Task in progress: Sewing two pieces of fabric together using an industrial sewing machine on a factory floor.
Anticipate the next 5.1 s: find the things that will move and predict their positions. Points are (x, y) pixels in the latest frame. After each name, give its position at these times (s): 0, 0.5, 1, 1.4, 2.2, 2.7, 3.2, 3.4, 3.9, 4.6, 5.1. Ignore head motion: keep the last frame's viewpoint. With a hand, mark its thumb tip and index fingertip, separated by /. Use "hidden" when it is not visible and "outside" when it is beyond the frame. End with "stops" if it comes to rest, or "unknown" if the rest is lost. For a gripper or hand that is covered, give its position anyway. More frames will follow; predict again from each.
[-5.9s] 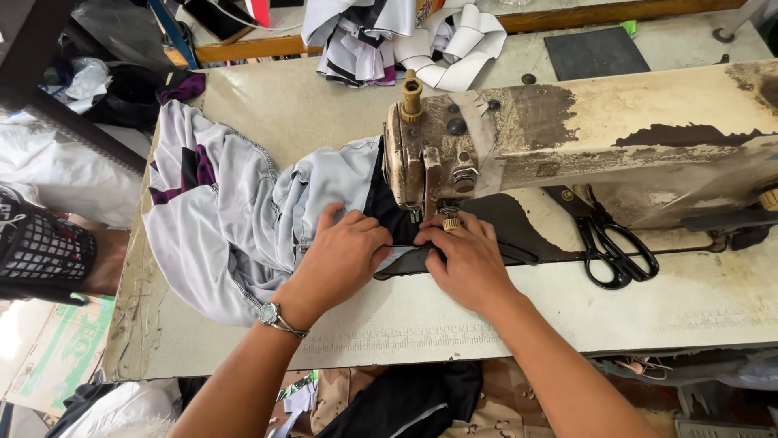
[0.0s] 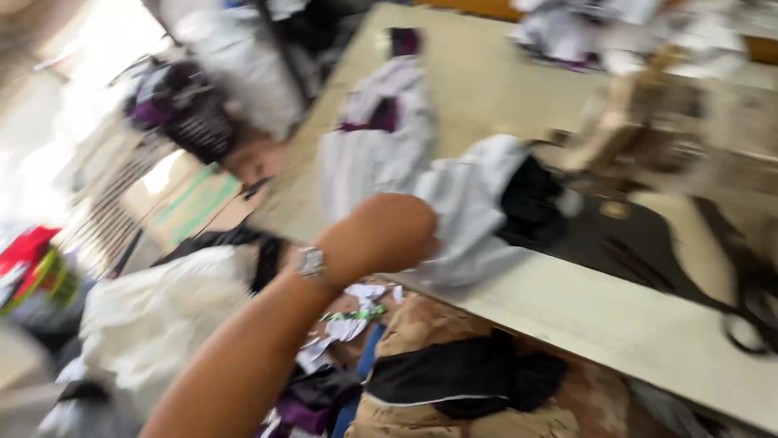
light grey garment with black and purple trim: (425, 195) (403, 193) (446, 195) (400, 214) (434, 149) (421, 193) (426, 195) (425, 193) (417, 176) (426, 178) (421, 186)
left hand: (435, 243)/(416, 241) (466, 200)/(464, 204) (465, 176)/(449, 187) (510, 190)/(503, 202) (455, 241)/(442, 241) (463, 209)/(441, 208) (469, 213)/(451, 210) (470, 216)/(457, 209) (521, 245)/(520, 238) (514, 259)/(524, 250) (526, 262)/(527, 255)

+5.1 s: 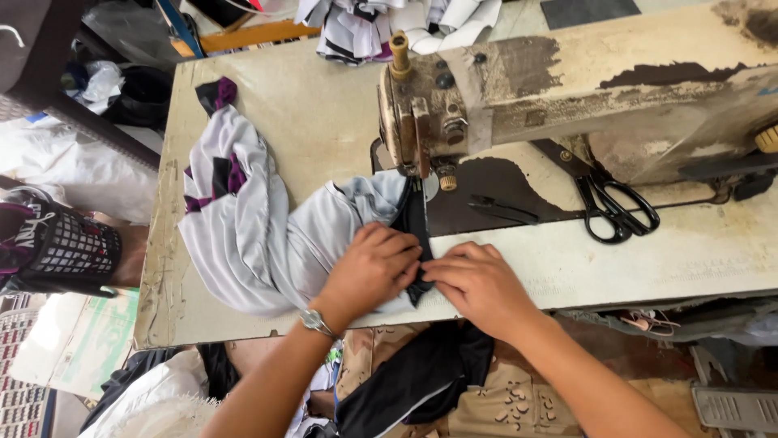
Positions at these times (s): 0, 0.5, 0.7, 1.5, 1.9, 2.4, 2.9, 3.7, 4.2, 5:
light grey garment with black and purple trim: (292, 231) (285, 226) (285, 214) (287, 179) (293, 201) (296, 200) (293, 200) (287, 189) (298, 209) (296, 210)
left hand: (418, 260)/(418, 252) (405, 260)/(404, 251) (408, 239)/(406, 231) (384, 243)/(372, 235) (412, 262)/(405, 259) (421, 251)/(420, 235) (427, 245)/(425, 214) (357, 237)/(365, 184) (403, 225)/(414, 220) (401, 233)/(422, 224)
right hand: (436, 276)/(426, 275) (424, 284)/(415, 278) (425, 264)/(415, 256) (428, 209)/(419, 208) (428, 217)/(420, 211) (431, 250)/(424, 251) (446, 247)/(432, 245) (437, 244)/(425, 241) (445, 246)/(431, 242) (436, 250)/(431, 250)

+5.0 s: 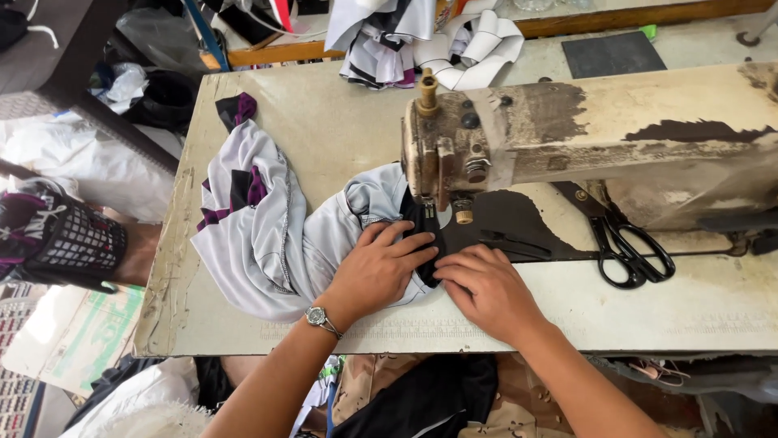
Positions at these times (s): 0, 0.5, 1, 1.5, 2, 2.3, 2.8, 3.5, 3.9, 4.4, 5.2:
light grey garment with black and purple trim: (306, 231) (300, 217) (299, 203) (301, 213) (297, 219) (296, 217) (295, 213) (297, 210) (301, 217) stops
small black thread snips: (515, 243) (515, 243) (515, 243) (508, 245) (448, 250) (425, 250) (422, 252) (423, 251) (457, 245) (450, 277) (462, 261)
left hand: (409, 262)/(431, 254) (401, 241)/(416, 238) (395, 252)/(396, 244) (396, 255)/(387, 263) (381, 244)/(380, 253) (379, 240)/(380, 249) (380, 242)/(377, 256) (381, 243)/(377, 257) (419, 291)/(410, 290) (428, 297)/(419, 300) (426, 299)/(419, 297)
right hand: (444, 282)/(439, 281) (439, 267)/(430, 264) (434, 239)/(429, 238) (490, 249)/(490, 226) (429, 252)/(430, 244) (413, 258)/(418, 244) (406, 256)/(413, 244) (408, 255)/(413, 245) (439, 255)/(448, 239) (433, 285)/(443, 273) (438, 269)/(444, 260)

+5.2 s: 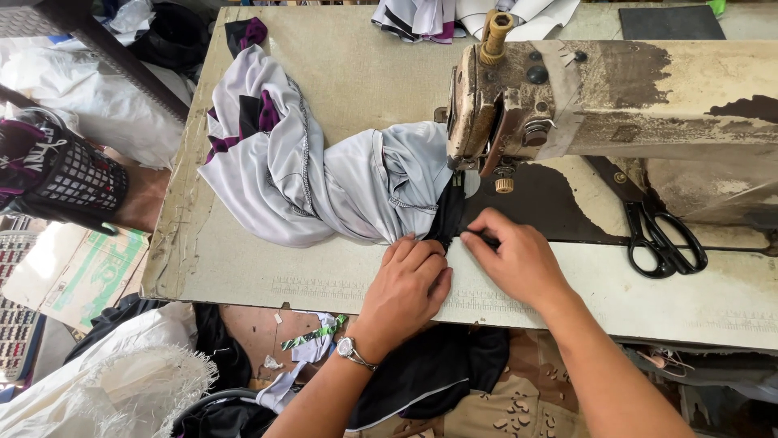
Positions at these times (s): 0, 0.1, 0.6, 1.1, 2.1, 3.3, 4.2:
light grey garment with black and purple trim: (326, 170) (326, 172) (335, 165) (333, 159) (322, 155) (328, 159) (317, 150)
small black thread snips: (484, 236) (490, 231) (562, 228) stops
left hand: (451, 269)/(444, 267) (447, 268)/(443, 258) (436, 199)/(435, 202) (451, 205)/(441, 211) (439, 226)/(429, 227) (445, 219)/(449, 208) (443, 203)/(446, 195)
right hand: (466, 240)/(472, 232) (476, 234)/(483, 222) (492, 219)/(486, 202) (464, 206)/(456, 197) (457, 207)/(452, 209) (463, 233)/(454, 231) (723, 238)/(750, 212)

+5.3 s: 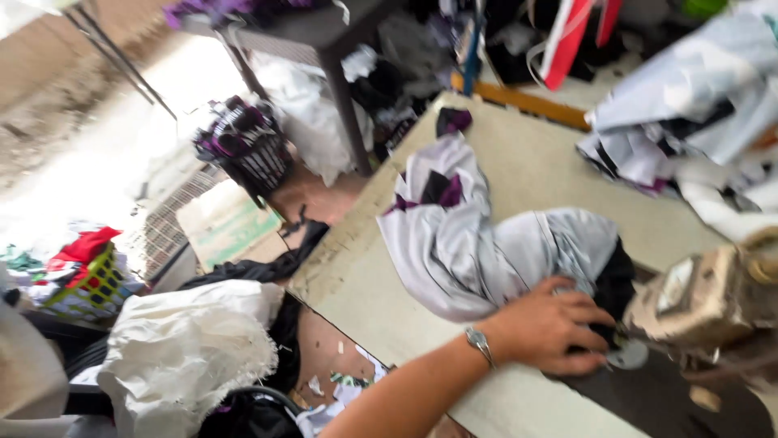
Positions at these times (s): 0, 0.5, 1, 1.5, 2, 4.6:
light grey garment with black and purple trim: (492, 243) (482, 229) (420, 251) (420, 265) (420, 266) outside
small black thread snips: outside outside outside (627, 421) (543, 369) outside
left hand: (601, 361)/(605, 348) (592, 305)/(582, 306) (500, 326)/(497, 315) (514, 361)/(507, 348) (515, 361)/(510, 348) outside

